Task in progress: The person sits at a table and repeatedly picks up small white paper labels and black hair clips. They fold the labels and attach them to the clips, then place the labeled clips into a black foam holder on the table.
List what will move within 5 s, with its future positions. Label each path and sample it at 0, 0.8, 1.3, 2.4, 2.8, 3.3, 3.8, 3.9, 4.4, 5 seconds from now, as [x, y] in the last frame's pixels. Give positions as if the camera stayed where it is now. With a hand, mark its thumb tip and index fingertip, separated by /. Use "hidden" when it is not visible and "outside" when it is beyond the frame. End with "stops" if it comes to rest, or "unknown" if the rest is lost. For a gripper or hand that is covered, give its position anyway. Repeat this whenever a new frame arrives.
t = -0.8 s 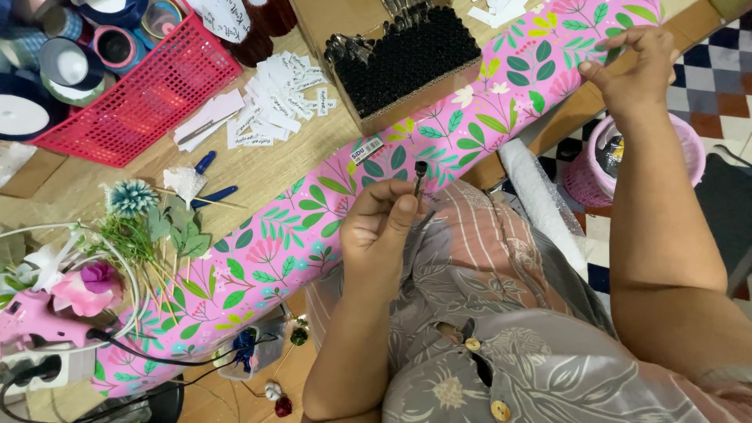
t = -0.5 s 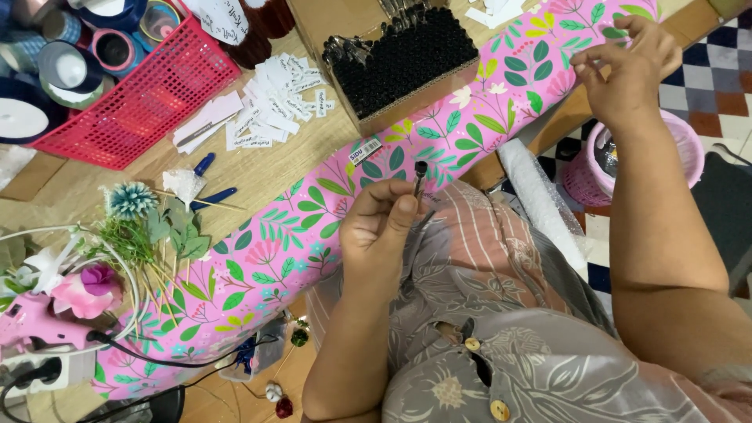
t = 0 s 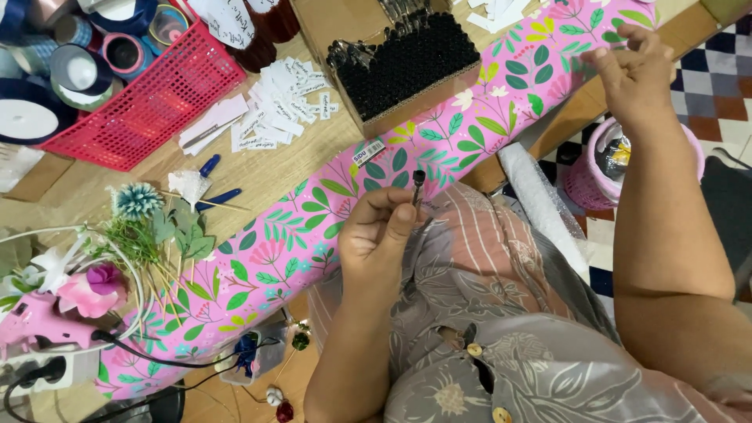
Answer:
right hand: [597, 47]/[584, 55] [601, 38]/[597, 31] [579, 60]/[603, 44] [594, 56]/[599, 55] [597, 52]/[596, 51] [589, 57]/[607, 47] [592, 56]/[597, 56] [594, 52]/[595, 57] [606, 48]/[599, 43] [605, 45]/[600, 46]

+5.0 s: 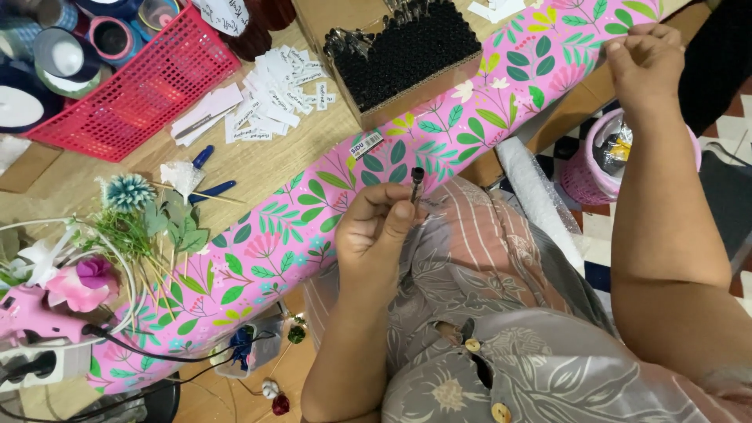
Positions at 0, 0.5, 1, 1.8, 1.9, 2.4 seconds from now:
right hand: [612, 40]/[607, 42] [616, 47]/[618, 52] [605, 47]/[612, 50] [614, 54]/[614, 41] [614, 52]/[613, 44] [605, 41]/[625, 39]

